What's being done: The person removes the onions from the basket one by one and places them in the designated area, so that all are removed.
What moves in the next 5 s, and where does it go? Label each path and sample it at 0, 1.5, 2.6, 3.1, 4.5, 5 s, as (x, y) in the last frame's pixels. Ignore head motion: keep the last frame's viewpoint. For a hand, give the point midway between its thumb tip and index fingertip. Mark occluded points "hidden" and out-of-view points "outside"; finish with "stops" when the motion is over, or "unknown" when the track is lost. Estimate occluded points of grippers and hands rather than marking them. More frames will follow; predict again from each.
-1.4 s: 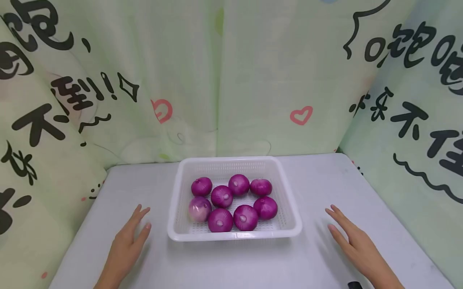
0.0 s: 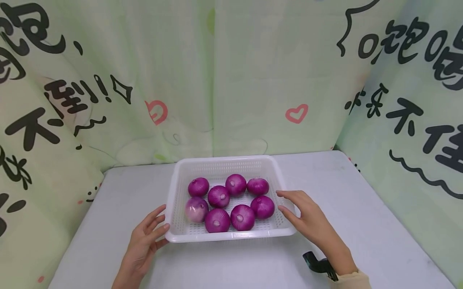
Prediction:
purple onion: (263, 207) (261, 207) (261, 206) (263, 206) (282, 177) (293, 171)
right hand: (283, 201) (268, 206) (268, 205) (270, 204) (291, 177) (300, 171)

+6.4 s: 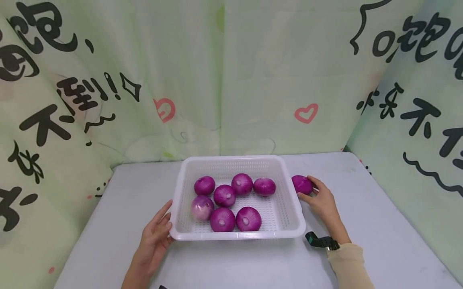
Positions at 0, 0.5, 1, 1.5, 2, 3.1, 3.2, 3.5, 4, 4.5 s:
right hand: (308, 184) (308, 186) (310, 185) (313, 174) (297, 181) (257, 208) stops

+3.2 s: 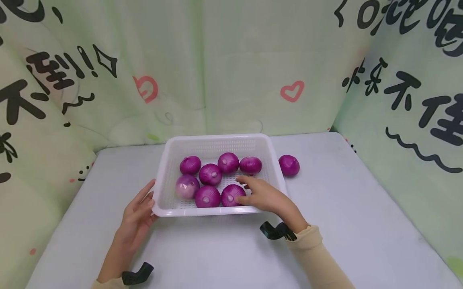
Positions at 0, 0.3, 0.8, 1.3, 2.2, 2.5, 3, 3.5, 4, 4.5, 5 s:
purple onion: (233, 197) (233, 197) (232, 197) (234, 195) (249, 175) (263, 167) (281, 159) (302, 155) (308, 150) (309, 155) (307, 159)
right hand: (242, 188) (241, 191) (241, 192) (242, 190) (260, 171) (275, 164) (296, 158) (315, 153) (322, 151) (323, 156) (320, 160)

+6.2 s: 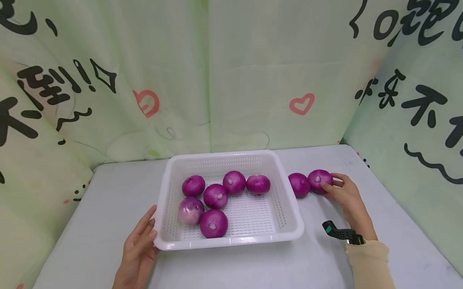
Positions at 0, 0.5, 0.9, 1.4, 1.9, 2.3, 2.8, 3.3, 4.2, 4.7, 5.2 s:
right hand: (332, 178) (337, 175) (335, 169) (314, 169) (289, 179) (257, 194) (229, 208) (222, 214) (221, 219) (223, 222) (227, 216)

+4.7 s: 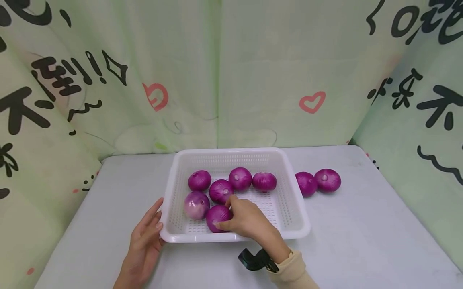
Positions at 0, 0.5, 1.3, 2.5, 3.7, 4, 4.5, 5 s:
purple onion: (219, 219) (224, 215) (248, 208) (309, 185) (327, 199) (328, 202) (330, 201) (329, 210)
right hand: (228, 218) (232, 212) (257, 200) (321, 181) (340, 196) (341, 196) (342, 195) (346, 193)

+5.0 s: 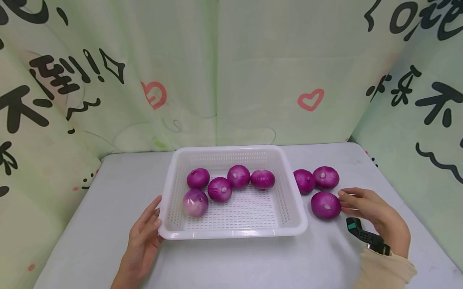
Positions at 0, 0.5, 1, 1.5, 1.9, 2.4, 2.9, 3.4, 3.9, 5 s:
right hand: (344, 191) (344, 189) (335, 173) (296, 158) (275, 162) (269, 171) (266, 177) (267, 182) stops

